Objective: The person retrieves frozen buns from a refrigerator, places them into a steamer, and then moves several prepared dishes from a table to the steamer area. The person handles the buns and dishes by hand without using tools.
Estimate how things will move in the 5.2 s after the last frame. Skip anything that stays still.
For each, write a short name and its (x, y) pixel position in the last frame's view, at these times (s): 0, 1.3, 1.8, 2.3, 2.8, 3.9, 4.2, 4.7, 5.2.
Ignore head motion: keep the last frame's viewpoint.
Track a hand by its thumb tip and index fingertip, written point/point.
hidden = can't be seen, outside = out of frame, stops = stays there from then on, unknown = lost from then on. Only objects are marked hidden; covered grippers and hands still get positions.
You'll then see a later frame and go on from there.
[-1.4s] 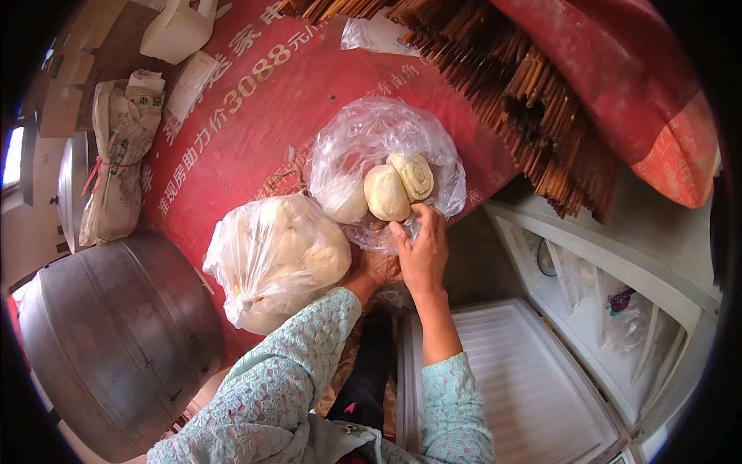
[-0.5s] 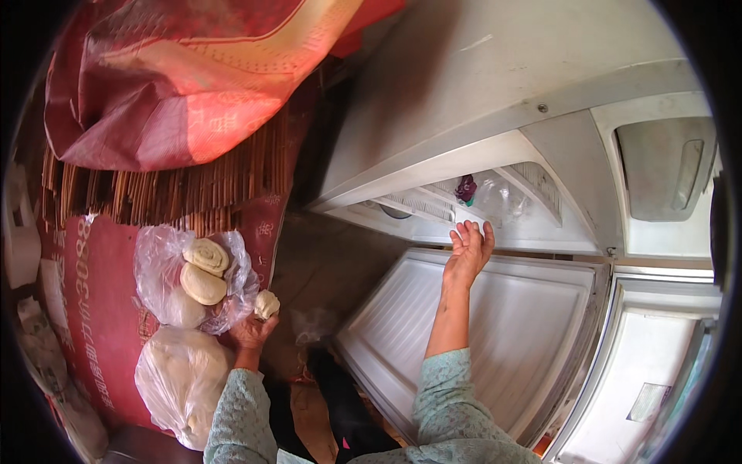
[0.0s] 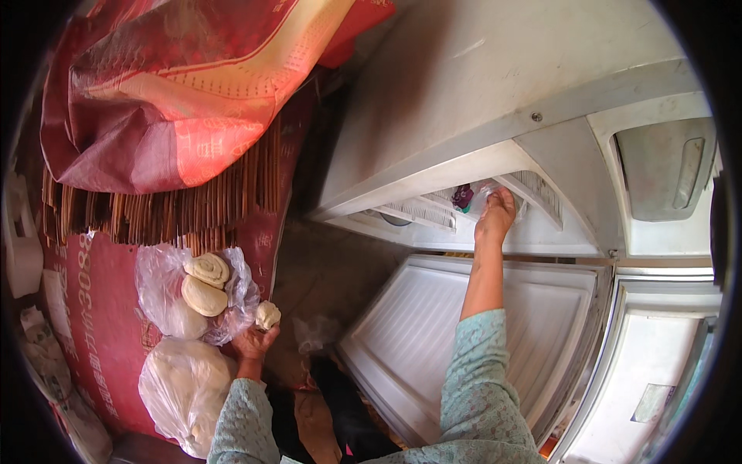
frosty white bun: hidden hidden hidden (490, 206) (495, 226) (158, 276) (166, 268) stops
left hand: (277, 328)/(255, 305) (274, 325)/(253, 307) (275, 324)/(257, 308) (259, 320)/(250, 306) (267, 323)/(254, 305) (285, 324)/(264, 296) (286, 321)/(260, 293) stops
right hand: (493, 191)/(497, 181) (480, 153)/(488, 145) (486, 181)/(494, 169) (498, 194)/(497, 195) (509, 241)/(503, 226) (155, 285)/(158, 245) (161, 277)/(156, 250) (159, 256)/(162, 237) (238, 263)/(236, 249)

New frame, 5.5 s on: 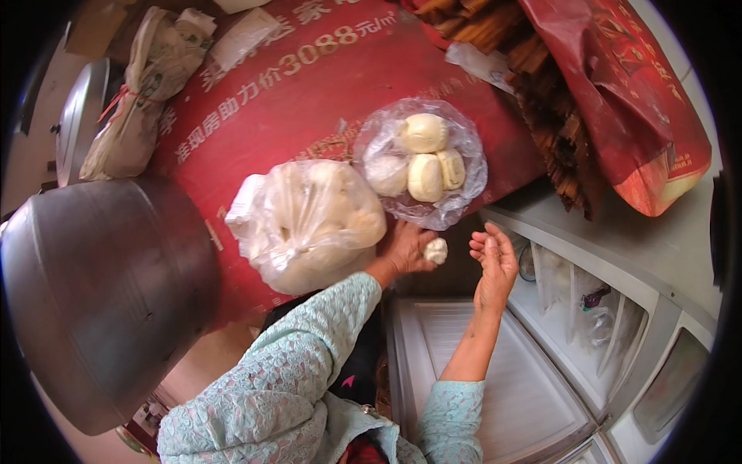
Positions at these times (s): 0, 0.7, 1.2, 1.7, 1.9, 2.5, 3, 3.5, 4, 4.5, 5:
small piece of steamed bun: (436, 251) (317, 276) (287, 243) (292, 264) (289, 315) (498, 420) (546, 419) (569, 402) (571, 398) (578, 363) (561, 338)
full plastic bag of buns: (311, 225) (316, 221) (325, 227) (342, 249) (364, 274) (529, 328) (570, 350) (596, 342) (606, 342) (611, 321) (595, 289)
left hand: (431, 267)/(434, 235) (324, 295)/(312, 258) (301, 260)/(297, 236) (298, 283)/(302, 253) (306, 342)/(305, 302) (483, 425)/(517, 409) (534, 422)/(556, 409) (558, 405)/(574, 392) (562, 397)/(577, 387) (568, 365)/(583, 353) (551, 346)/(572, 326)
right hand: (490, 236)/(488, 225) (370, 266)/(374, 257) (420, 272)/(414, 262) (473, 280)/(463, 270) (402, 291)/(388, 273) (467, 328)/(456, 303) (506, 329)/(497, 311) (531, 313)/(523, 298) (544, 314)/(536, 301) (562, 307)/(554, 297) (594, 283)/(587, 275)

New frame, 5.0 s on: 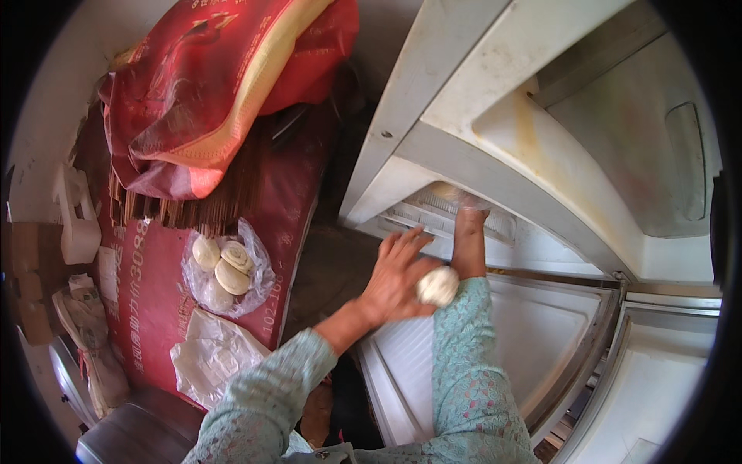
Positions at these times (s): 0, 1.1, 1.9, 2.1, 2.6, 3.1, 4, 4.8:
small piece of steamed bun: (438, 287) (270, 396) (227, 374) (227, 374) (227, 375) (226, 375) (218, 279) (196, 294)
full plastic bag of buns: (454, 195) (402, 246) (402, 246) (402, 246) (402, 246) hidden hidden hidden
freezer door, red outside and white inside: (499, 360) (499, 360) (476, 357) (461, 362) (415, 279) (430, 274) (390, 284) (390, 284)
left hand: (434, 303)/(437, 266) (279, 412)/(269, 386) (237, 387)/(228, 366) (236, 385)/(227, 366) (236, 387)/(225, 369) (235, 386)/(224, 369) (226, 291)/(213, 271) (202, 297)/(199, 289)
right hand: (480, 176)/(471, 177) (386, 412)/(391, 410) (414, 453)/(437, 439) (396, 438)/(403, 429) (362, 338)/(397, 311) (412, 249)/(428, 233) (251, 278)/(275, 235) (243, 284)/(235, 253)

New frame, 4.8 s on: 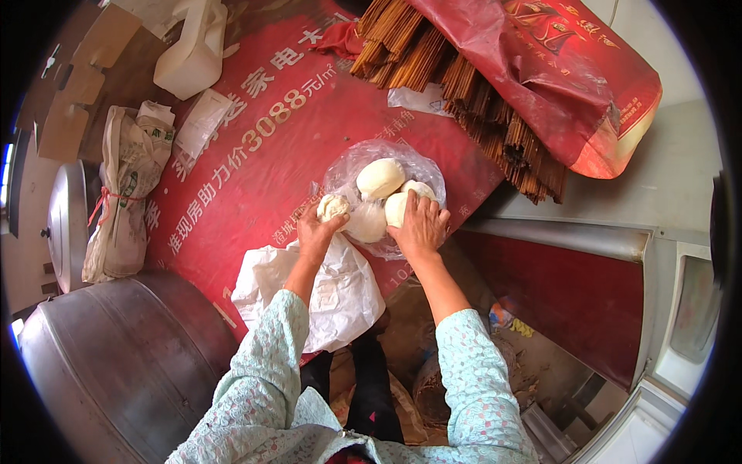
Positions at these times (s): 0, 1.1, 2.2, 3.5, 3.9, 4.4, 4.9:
small piece of steamed bun: (333, 209) (359, 264) (341, 306) hidden hidden hidden hidden
smooth oval yellowish bun: (399, 209) (400, 218) (351, 274) (295, 331) (298, 332) (293, 338) (284, 337)
swirled steamed roll: (420, 193) (420, 193) (417, 199) (341, 326) (344, 328) (339, 333) (329, 332)
thin clear plastic bag with a bun inside: (383, 195) (386, 199) (393, 198) (389, 202) (390, 206) stops
left hand: (344, 216)/(335, 205) (345, 232)/(358, 247) (327, 279)/(358, 269) (265, 343)/(312, 311) (268, 344)/(318, 316) (259, 348)/(311, 321) (248, 350)/(302, 322)
right hand: (395, 226)/(412, 194) (395, 232)/(409, 199) (415, 212)/(429, 182) (377, 220)/(388, 217) (391, 237)/(402, 234) (359, 204)/(363, 179) (349, 243)/(352, 222)

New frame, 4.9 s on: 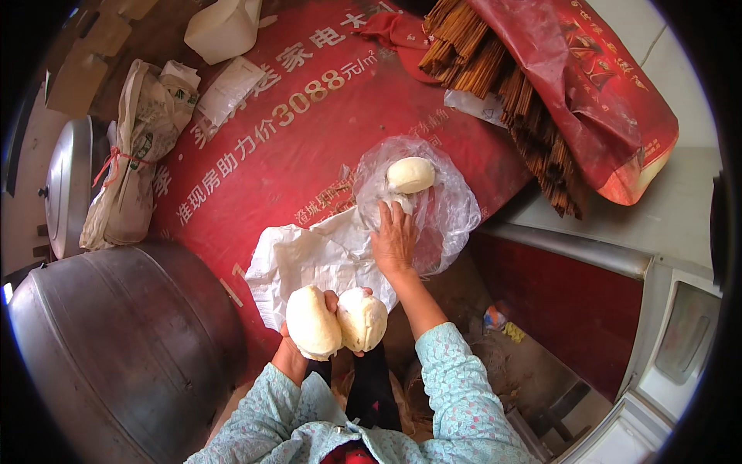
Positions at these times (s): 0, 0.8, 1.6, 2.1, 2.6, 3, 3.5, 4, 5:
small piece of steamed bun: hidden hidden hidden (301, 350) (292, 362) (300, 391) (323, 406) (317, 402) (356, 395)
smooth oval yellowish bun: (313, 322) (309, 326) (305, 329) (295, 312) (282, 320) (290, 349) (321, 361) (318, 358) (373, 350)
swirled steamed roll: (361, 319) (356, 323) (352, 326) (343, 308) (333, 317) (345, 351) (379, 374) (370, 372) hidden
frosty white bun: (410, 175) (406, 177) (416, 176) (423, 189) (436, 304) (469, 339) (447, 386) (423, 394) (423, 408)
left hand: (273, 335)/(332, 307) (271, 336)/(330, 312) (265, 336)/(325, 313) (257, 326)/(310, 293) (247, 332)/(303, 297) (248, 362)/(310, 320) (273, 373)/(348, 333) (275, 369)/(345, 339) (345, 363)/(402, 339)
right hand: (373, 231)/(379, 211) (417, 194)/(409, 160) (413, 190)/(435, 162) (426, 200)/(428, 182) (447, 332)/(435, 287) (479, 372)/(465, 312) (445, 428)/(462, 341) (430, 434)/(435, 349) (420, 444)/(440, 366)

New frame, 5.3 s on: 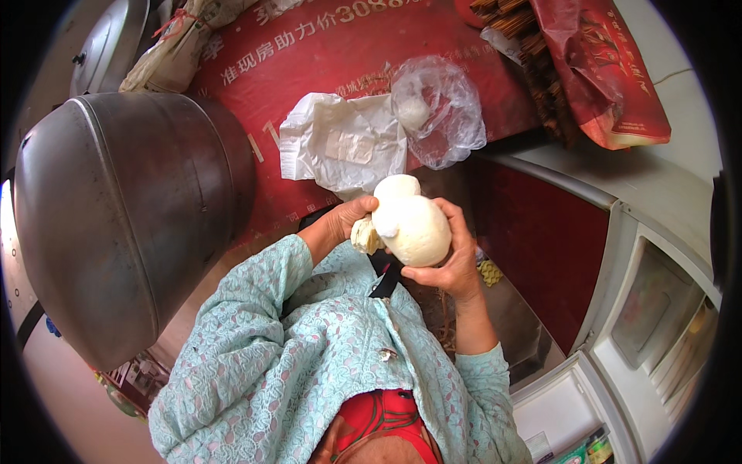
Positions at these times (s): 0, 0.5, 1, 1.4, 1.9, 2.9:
smooth oval yellowish bun: (397, 190) (399, 219) (402, 252) (380, 269) (356, 266) (352, 268)
frosty white bun: (413, 230) (351, 273) (347, 288) (337, 290) (318, 288) (316, 289)
left hand: (376, 197)/(411, 204) (385, 231)/(407, 242) (386, 283)/(405, 263) (370, 285)/(390, 254) (344, 278)/(363, 262) (340, 278)/(357, 265)
right hand: (405, 269)/(429, 204) (371, 293)/(351, 251) (356, 295)/(340, 275) (393, 203)/(387, 186) (412, 123)/(435, 107) (405, 132)/(428, 95)

